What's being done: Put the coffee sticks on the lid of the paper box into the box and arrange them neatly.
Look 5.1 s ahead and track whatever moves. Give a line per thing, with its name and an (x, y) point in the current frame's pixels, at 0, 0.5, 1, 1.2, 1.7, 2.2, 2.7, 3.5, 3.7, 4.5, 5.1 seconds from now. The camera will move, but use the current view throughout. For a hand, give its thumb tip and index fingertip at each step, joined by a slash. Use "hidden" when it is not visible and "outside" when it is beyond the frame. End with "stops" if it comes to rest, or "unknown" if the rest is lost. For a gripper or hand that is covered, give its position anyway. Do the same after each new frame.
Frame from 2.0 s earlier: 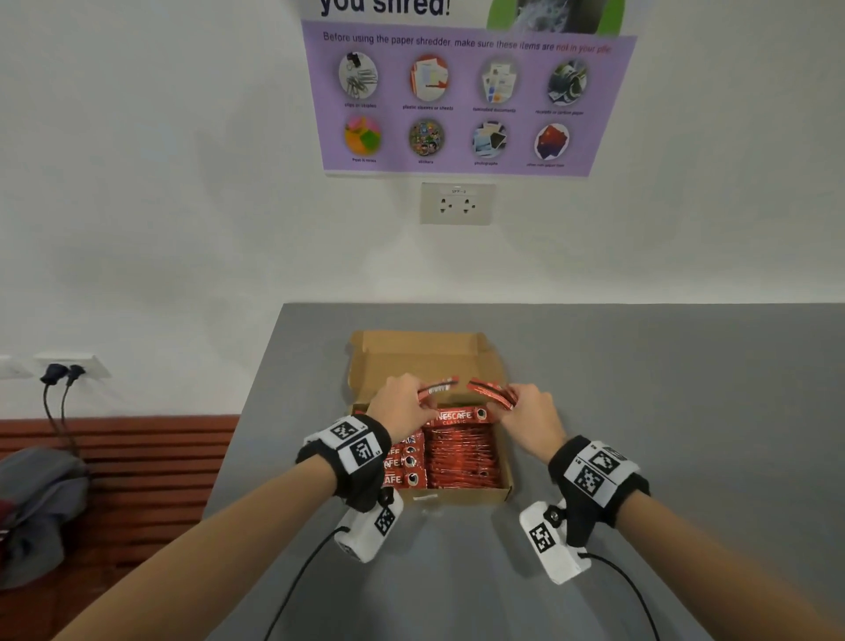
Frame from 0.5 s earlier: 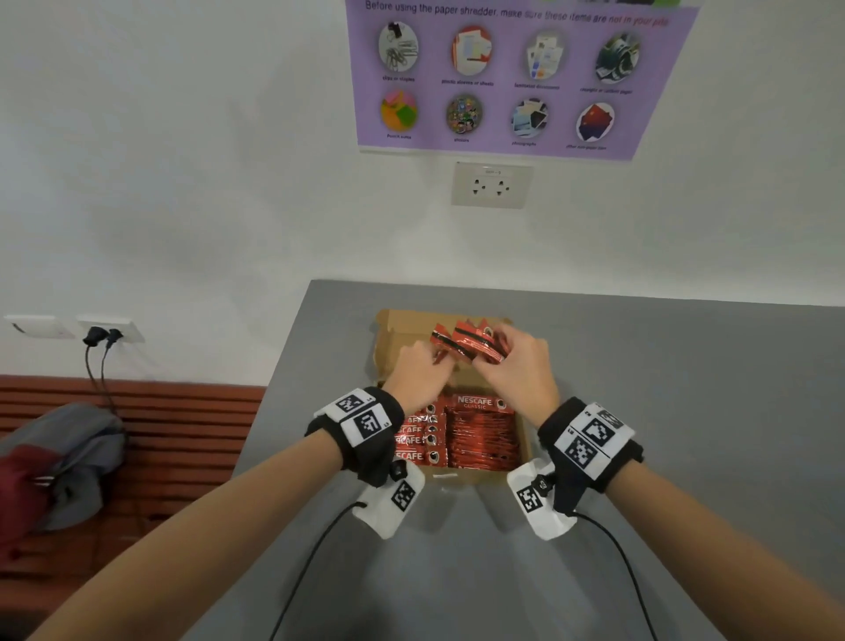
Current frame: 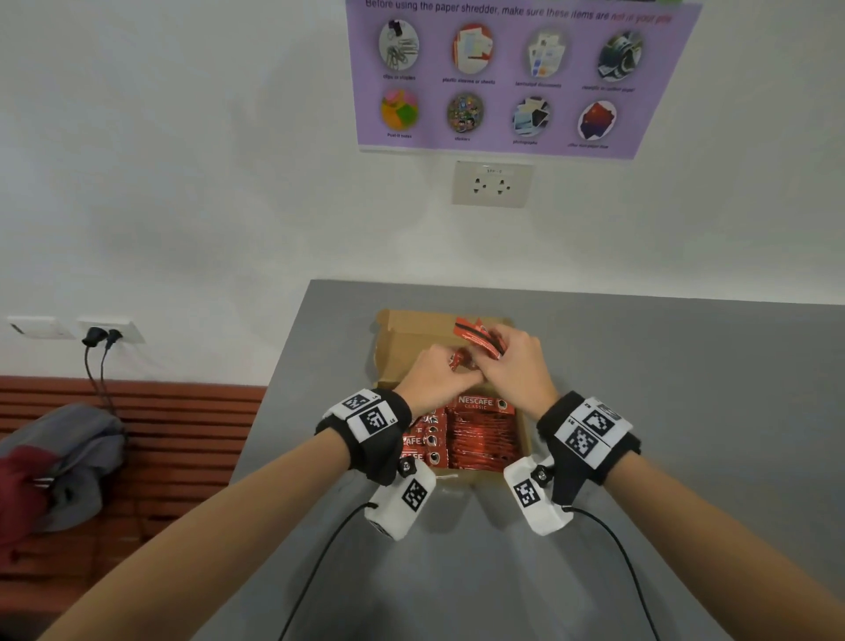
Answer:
bunch of red coffee sticks: (479, 337) (494, 359) (509, 390) (505, 393) (501, 395) (477, 366) (508, 366) (513, 388) (510, 392) (485, 381) (501, 358)
red Nescafe coffee stick: (458, 358) (460, 351) (480, 401) (481, 405) (482, 409) (482, 411) (483, 412) hidden hidden hidden hidden
red Nescafe coffee stick: hidden hidden hidden hidden hidden (453, 339) (438, 359) (485, 409) (486, 415) (488, 429) (488, 429)
left hand: (482, 370)/(481, 377) (464, 350)/(457, 343) (459, 390)/(462, 390) (461, 392)/(460, 394) (454, 395)/(455, 398) (448, 320)/(468, 331) (422, 317)/(445, 338) (460, 400)/(458, 397) (460, 401)/(458, 402) (478, 383)/(492, 361) (459, 377)/(462, 357)
right hand: (469, 344)/(474, 355) (473, 367)/(477, 365) (501, 402)/(511, 402) (499, 409)/(507, 403) (496, 413)/(504, 403) (450, 379)/(457, 374) (489, 383)/(493, 374) (504, 404)/(513, 409) (501, 409)/(511, 412) (475, 406)/(484, 359) (482, 372)/(488, 349)

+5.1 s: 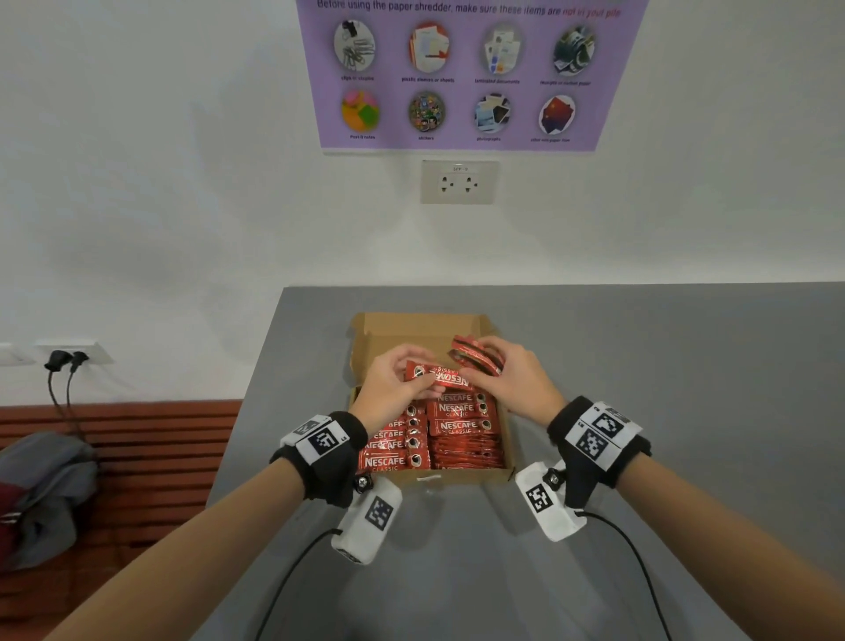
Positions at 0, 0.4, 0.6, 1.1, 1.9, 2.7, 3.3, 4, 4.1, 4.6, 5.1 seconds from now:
bunch of red coffee sticks: (477, 355) (481, 362) (469, 360) (500, 375) (508, 391) (484, 408) (482, 403) (450, 385) (439, 390) (487, 358) (448, 350)
red Nescafe coffee stick: (440, 377) (435, 374) (446, 384) (460, 388) (471, 406) (461, 419) (459, 420) (460, 422) (460, 422) (460, 422) hidden
left hand: (436, 377)/(438, 356) (437, 378)/(439, 368) (455, 391)/(440, 400) (453, 406)/(446, 387) (449, 431)/(446, 408) (435, 419)/(441, 413) (429, 403)/(437, 405) (454, 394)/(462, 375) (440, 394)/(449, 378) (417, 377)/(422, 369) (442, 357)/(451, 381)
right hand: (459, 370)/(464, 347) (460, 376)/(463, 368) (447, 378)/(451, 370) (482, 387)/(482, 384) (491, 410)/(492, 406) (479, 432)/(484, 422) (478, 429)/(482, 419) (440, 406)/(442, 374) (429, 410)/(434, 382) (475, 364)/(483, 385) (432, 380)/(440, 370)

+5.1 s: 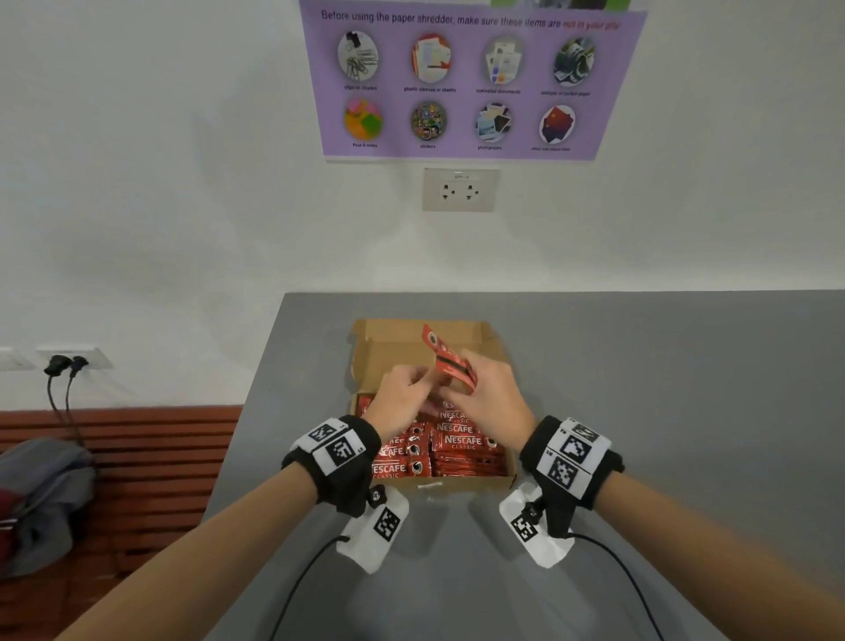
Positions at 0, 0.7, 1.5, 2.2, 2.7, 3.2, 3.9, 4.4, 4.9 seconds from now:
bunch of red coffee sticks: (449, 357) (495, 360) (486, 393) (480, 397) (454, 398) (487, 376) (491, 364) hidden hidden
red Nescafe coffee stick: (437, 391) (460, 409) (463, 435) (468, 453) (469, 452) (469, 452) (469, 452) (469, 452) hidden
red Nescafe coffee stick: hidden hidden hidden hidden hidden (446, 386) (441, 366) (461, 432) (466, 457)
red Nescafe coffee stick: hidden hidden hidden hidden hidden (455, 418) (445, 403) (428, 417) (428, 415)
left hand: (444, 364)/(452, 387) (449, 402)/(456, 400) (447, 419)/(449, 416) (453, 433)/(452, 420) (427, 382)/(433, 380) (434, 391)/(439, 376) (452, 366)/(447, 370) (445, 383)/(441, 381) (428, 383)/(435, 397)
right hand: (433, 387)/(442, 376) (468, 394)/(475, 377) (481, 433)/(486, 426) (484, 428)/(483, 420) (464, 413)/(483, 415) (461, 375)/(459, 380) (451, 370)/(450, 351) (472, 437)/(471, 431) (479, 453)/(478, 449)

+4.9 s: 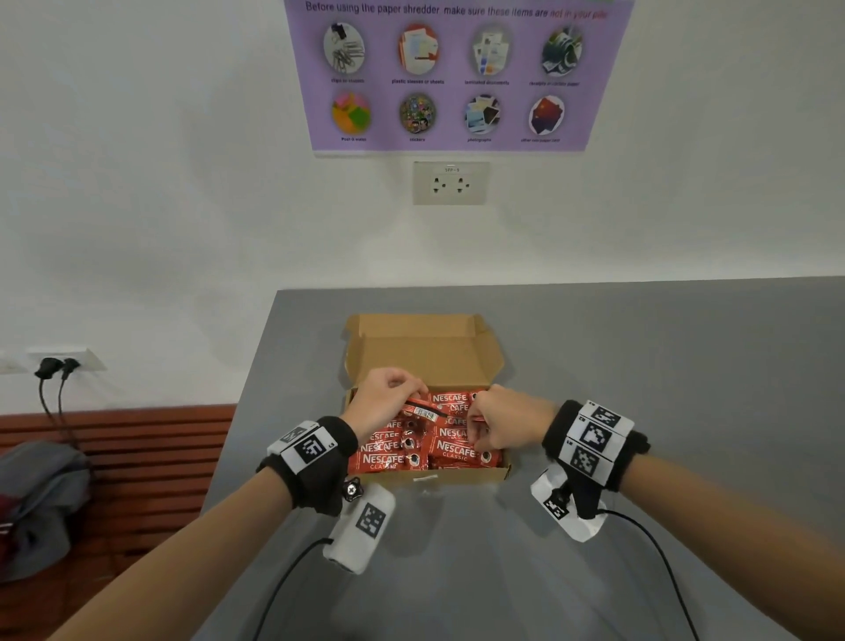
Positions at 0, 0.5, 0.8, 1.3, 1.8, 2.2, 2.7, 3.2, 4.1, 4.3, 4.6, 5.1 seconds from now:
red Nescafe coffee stick: (422, 408) (421, 411) (417, 406) (422, 381) (405, 372) (404, 364) (403, 366) (377, 356) (382, 392) stops
left hand: (422, 376)/(428, 391) (421, 377)/(428, 390) (413, 372)/(420, 386) (413, 372)/(432, 365) (393, 360)/(396, 351) (376, 354)/(382, 357) (388, 369)/(392, 357) (383, 362)/(384, 356) (373, 389)/(371, 383) (376, 396)/(377, 386) (377, 398)/(377, 393) (413, 373)/(417, 367)
right hand: (474, 444)/(473, 441) (474, 443)/(477, 437) (463, 429)/(465, 423) (420, 381)/(421, 377) (417, 364)/(415, 366) (424, 364)/(424, 364) (420, 360)/(418, 359) (396, 364)/(395, 364) (405, 384)/(408, 384) (406, 384)/(407, 384) (409, 380)/(409, 378) (402, 396)/(393, 317)

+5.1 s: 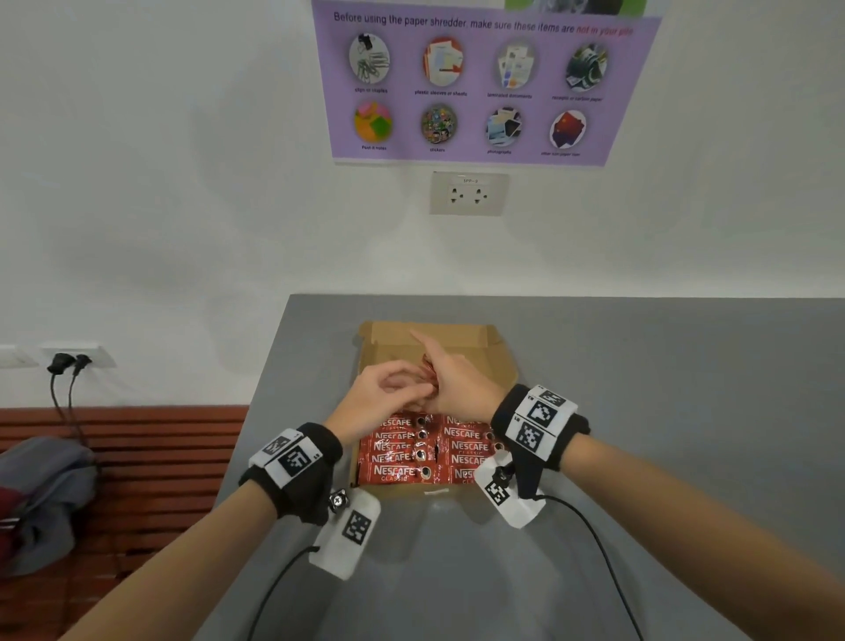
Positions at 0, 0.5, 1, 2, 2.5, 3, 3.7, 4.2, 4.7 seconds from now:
red Nescafe coffee stick: (428, 383) (429, 390) (439, 387) (472, 401) stops
red Nescafe coffee stick: hidden hidden hidden (518, 378) (512, 383) (469, 384) (459, 370) (475, 392) (467, 391)
left hand: (428, 384)/(432, 379) (419, 378)/(421, 372) (420, 381)/(426, 371) (465, 403)/(459, 387) (459, 405)/(461, 395) (472, 373)/(479, 374) (443, 371)/(444, 353) (472, 395)/(470, 381) (460, 388)/(456, 382)
right hand: (416, 408)/(408, 327) (417, 408)/(416, 339) (450, 373)/(455, 379) (497, 390)/(499, 394) (497, 394)/(501, 399) (457, 392)/(478, 309) (471, 371)/(474, 335) (472, 399)/(472, 378) (481, 405)/(479, 395)

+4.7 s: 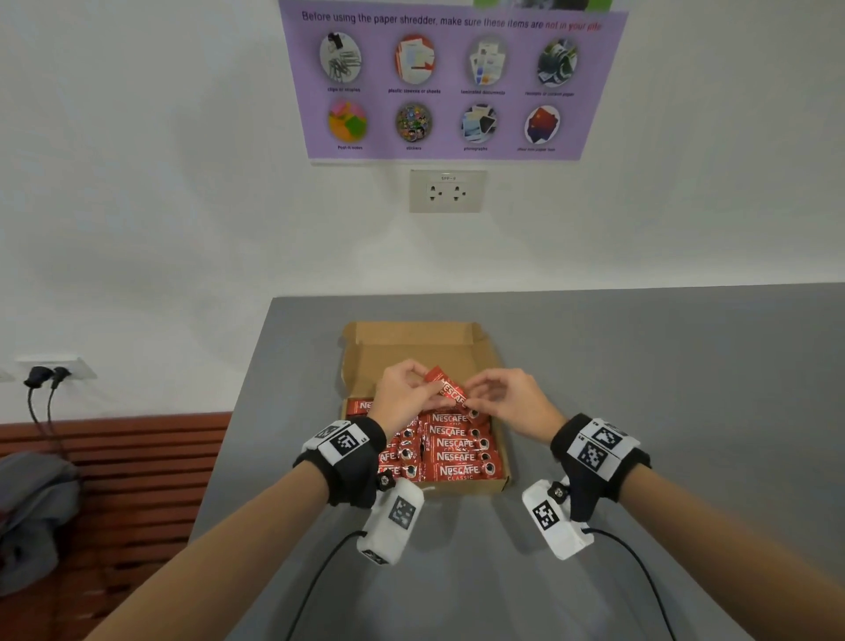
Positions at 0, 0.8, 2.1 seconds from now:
red Nescafe coffee stick: (450, 389) (457, 414) (458, 416)
left hand: (443, 385)/(439, 380) (434, 408)/(425, 401) (339, 391)/(347, 411)
right hand: (465, 402)/(462, 392) (471, 402)/(469, 399) (491, 409)/(489, 428)

